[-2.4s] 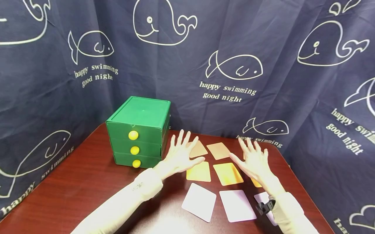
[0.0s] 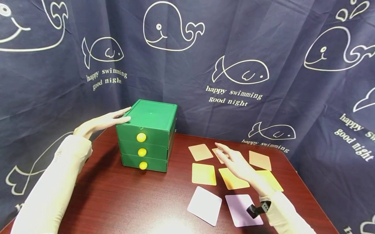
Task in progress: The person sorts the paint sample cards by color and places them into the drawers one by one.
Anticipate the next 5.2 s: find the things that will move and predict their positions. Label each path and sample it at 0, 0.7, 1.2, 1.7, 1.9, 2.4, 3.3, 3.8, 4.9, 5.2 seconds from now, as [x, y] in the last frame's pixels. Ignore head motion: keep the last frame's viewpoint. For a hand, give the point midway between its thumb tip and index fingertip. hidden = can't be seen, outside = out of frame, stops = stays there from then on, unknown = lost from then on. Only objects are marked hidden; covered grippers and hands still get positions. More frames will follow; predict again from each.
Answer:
green top drawer with yellow knob: [142, 135] [142, 135] [142, 135] [140, 134] [140, 133] [140, 133] [136, 140] [133, 147] [129, 162] [129, 164]
right hand: [219, 148] [166, 148] [143, 144] [137, 139] [136, 139] [137, 140] [132, 151] [127, 161] [118, 179] [119, 181]

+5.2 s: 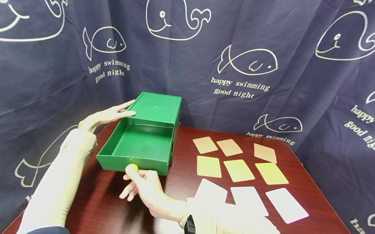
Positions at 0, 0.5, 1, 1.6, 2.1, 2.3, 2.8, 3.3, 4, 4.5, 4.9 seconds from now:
pale purple paint sample card: [210, 193] [210, 193] [210, 193] [208, 194] [200, 171] [195, 157] [165, 140] [141, 139] [144, 149] stops
right hand: [125, 175] [143, 192] [208, 194] [212, 197] [205, 173] [202, 160] [173, 142] [148, 141] [166, 145] [226, 170] [246, 201]

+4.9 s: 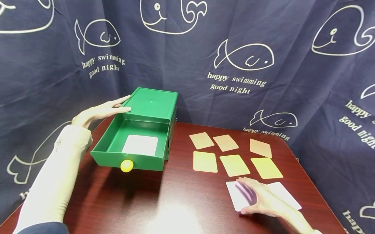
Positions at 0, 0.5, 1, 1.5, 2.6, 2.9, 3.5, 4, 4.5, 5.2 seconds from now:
pale purple paint sample card: [243, 196] [244, 197] [244, 195] [243, 195] [226, 172] [212, 159] [189, 136] [157, 127] [140, 132] [143, 144]
right hand: [242, 196] [243, 198] [242, 192] [245, 196] [231, 173] [219, 159] [196, 138] [166, 129] [148, 133] [146, 136]

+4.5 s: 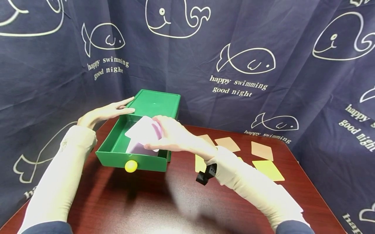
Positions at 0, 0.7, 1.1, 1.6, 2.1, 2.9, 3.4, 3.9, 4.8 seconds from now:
pale purple paint sample card: [144, 133] [147, 146] stops
pale purple paint sample card: [291, 201] [291, 201] [291, 201] [291, 201] [280, 199] [278, 200] [275, 197] [258, 179] [222, 152]
right hand: [152, 134] [150, 137] [191, 150] [248, 167] [279, 188] [282, 197] [279, 194] [260, 177] [224, 153]

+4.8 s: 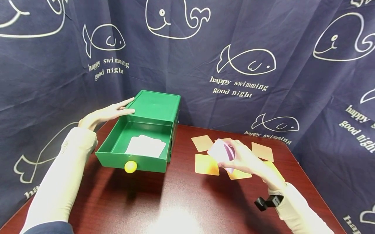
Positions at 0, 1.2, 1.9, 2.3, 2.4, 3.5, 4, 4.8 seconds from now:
pale purple paint sample card: [221, 153] [185, 131] [149, 131] [140, 140] [140, 143] [141, 146] stops
right hand: [224, 153] [188, 129] [155, 130] [146, 138] [146, 138] [125, 187] [123, 172] [122, 169]

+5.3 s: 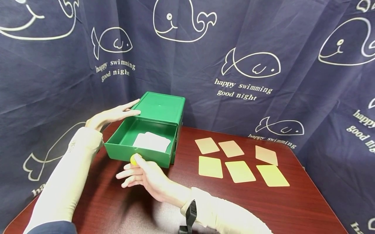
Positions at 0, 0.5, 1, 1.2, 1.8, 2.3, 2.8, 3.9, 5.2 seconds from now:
green top drawer with yellow knob: [139, 151] [141, 147] [144, 142] [145, 140] [148, 132] [150, 129] stops
green middle drawer with yellow knob: hidden hidden hidden hidden [135, 141] [135, 141] [135, 141] [152, 143] [148, 149]
right hand: [130, 163] [133, 159] [136, 153] [138, 150] [142, 141] [145, 136] [147, 133] [148, 147] [144, 155]

